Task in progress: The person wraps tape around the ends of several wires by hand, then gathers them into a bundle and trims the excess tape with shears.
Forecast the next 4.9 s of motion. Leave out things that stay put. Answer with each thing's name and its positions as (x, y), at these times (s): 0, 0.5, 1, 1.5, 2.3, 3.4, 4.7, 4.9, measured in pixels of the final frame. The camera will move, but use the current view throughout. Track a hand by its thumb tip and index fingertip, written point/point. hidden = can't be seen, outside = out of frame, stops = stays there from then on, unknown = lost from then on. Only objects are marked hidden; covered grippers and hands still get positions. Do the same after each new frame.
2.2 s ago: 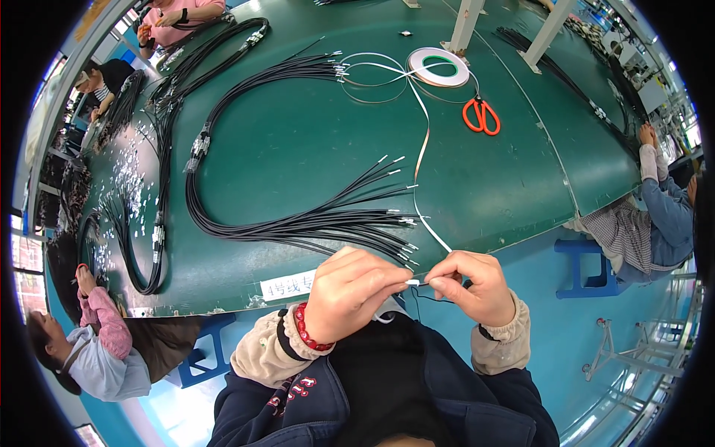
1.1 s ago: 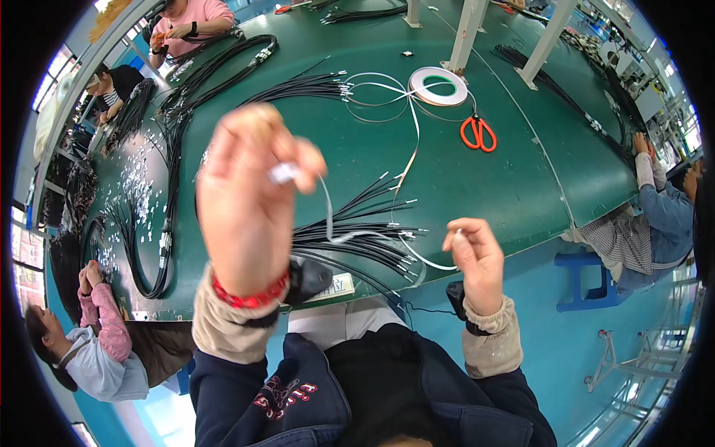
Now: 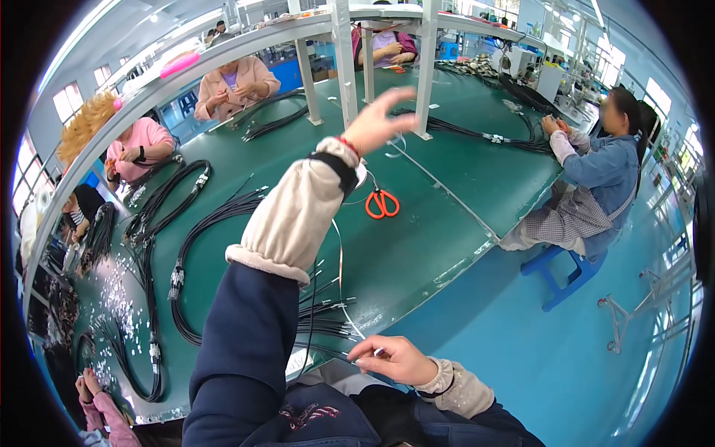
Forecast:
white-backed copper tape strip: (341, 268) (333, 246) (277, 253) (251, 247) (258, 251) (259, 315) (273, 321) (279, 318)
curly white backing paper strip: (398, 141) (387, 182) stops
black wire with white tip: (322, 349) hidden hidden hidden hidden (277, 364) (275, 353) (278, 353)
left hand: (411, 116)/(411, 100) (366, 325)/(379, 305) (274, 347)/(272, 342) (225, 321)/(219, 316) (232, 329)/(227, 324) (277, 390)/(272, 384) (267, 371)/(263, 365) (276, 372)/(270, 369)
right hand: (360, 363)/(350, 356) (365, 328)/(353, 321) (258, 319)/(243, 303) (261, 176)/(259, 169) (264, 197)/(257, 188) (267, 380)/(266, 377) (279, 382)/(283, 382) (289, 380)/(291, 380)

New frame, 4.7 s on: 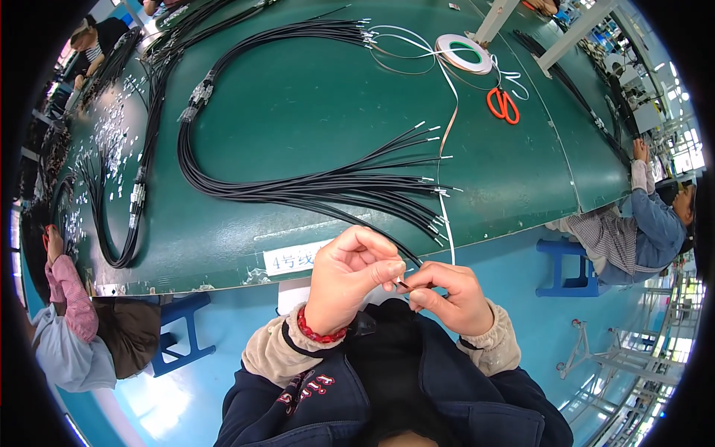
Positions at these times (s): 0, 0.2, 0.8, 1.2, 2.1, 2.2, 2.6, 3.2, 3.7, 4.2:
white-backed copper tape strip: (440, 162) (447, 162) (457, 170) (458, 154) (437, 128) (438, 127) (445, 127) (450, 133) stops
black wire with white tip: (360, 221) (364, 222) (347, 215) (345, 215) stops
black wire with white tip: hidden hidden hidden (368, 204) (299, 215) (300, 214) (302, 219) stops
left hand: (396, 266)/(387, 251) (405, 270)/(397, 260) (425, 258)/(434, 247) (434, 241)/(440, 226) (402, 258)/(408, 247) (403, 258)/(408, 247) (403, 255)/(406, 248) (408, 250)/(407, 234) (409, 255)/(410, 244) (415, 255)/(415, 245)
right hand: (411, 293)/(408, 292) (425, 289)/(421, 288) (501, 249)/(499, 242) (458, 266)/(466, 238) (406, 255)/(406, 236) (405, 258)/(404, 238) (419, 241)/(413, 233) (432, 248)/(426, 239) (410, 259)/(407, 244) (423, 254)/(422, 237)

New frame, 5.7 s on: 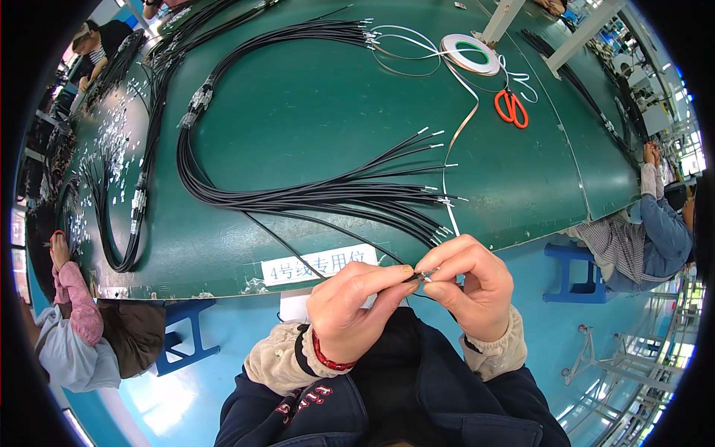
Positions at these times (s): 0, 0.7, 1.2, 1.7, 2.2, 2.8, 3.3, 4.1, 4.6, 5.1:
white-backed copper tape strip: (446, 160) (450, 159) (462, 153) (456, 156) (457, 157) (456, 160) (450, 162) (451, 165) (460, 157) (466, 163)
black wire with white tip: (293, 249) (295, 250) (297, 249) (295, 246) (296, 245) (296, 244) (294, 242) (294, 245) (288, 247) (307, 255)
left hand: (406, 284)/(402, 268) (406, 280)/(414, 272) (414, 275)/(419, 264) (408, 275)/(411, 262) (410, 280)/(409, 269) (409, 284)/(405, 271) (409, 289)/(409, 275) (405, 291)/(407, 281) (409, 283)/(417, 273) (439, 328)/(441, 319)
right hand: (421, 289)/(433, 280) (428, 276)/(439, 273) (430, 272)/(443, 269) (422, 280)/(438, 270) (421, 275)/(433, 265) (414, 280)/(424, 269) (413, 285)/(426, 271) (413, 287)/(421, 273) (427, 259)/(424, 257) (486, 260)/(487, 257)

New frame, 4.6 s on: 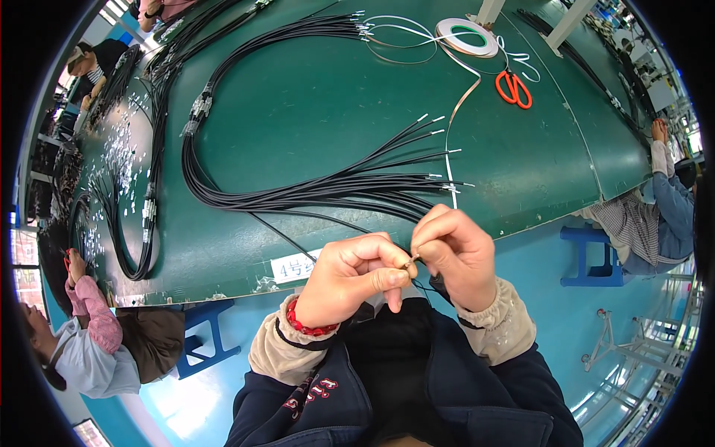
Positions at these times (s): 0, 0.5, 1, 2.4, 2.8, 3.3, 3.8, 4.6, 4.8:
white-backed copper tape strip: (446, 145) (459, 150) (468, 150) (439, 153) (445, 155) (446, 158) (456, 138) (455, 146) (444, 155)
black wire with white tip: (344, 222) (344, 222) (363, 219) (306, 242) (310, 242) (311, 243) (308, 243) (301, 242) (298, 242)
black wire with white tip: (295, 245) (324, 250) (290, 249) stops
left hand: (403, 276)/(411, 265) (439, 320)/(441, 311) (435, 269)/(445, 246) (396, 274)/(399, 269) (404, 271)/(404, 262) (409, 272)/(406, 268) (402, 260)/(396, 250) (409, 260)/(414, 242) (397, 266)/(399, 248)
right hand: (418, 251)/(416, 249) (486, 249)/(487, 246) (498, 249)/(504, 248) (398, 283)/(405, 268) (418, 274)/(424, 255) (430, 272)/(436, 263) (446, 198)/(441, 149) (513, 91)/(518, 77) (510, 98)/(515, 80)

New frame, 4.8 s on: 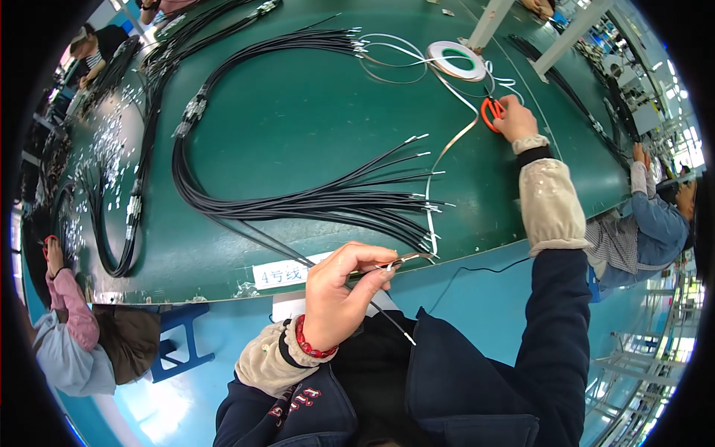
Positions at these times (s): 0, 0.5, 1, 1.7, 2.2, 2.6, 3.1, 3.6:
orange-handled scissors: (493, 111) (503, 213) (404, 307) (408, 301) (410, 301) (410, 306) (402, 302) (404, 300)
white-backed copper tape strip: (433, 169) (392, 180) (389, 190) (394, 186) (398, 184) stops
left hand: (384, 271)/(386, 253) (363, 268)/(350, 238) (366, 267)/(354, 245) (366, 265)/(357, 243) stops
right hand: (498, 121)/(503, 104) (499, 213)/(490, 181) (408, 325)/(385, 301) (413, 314)/(385, 294) (408, 313)/(387, 292) (419, 322)/(386, 295) (417, 310)/(381, 298) (415, 306)/(384, 295)

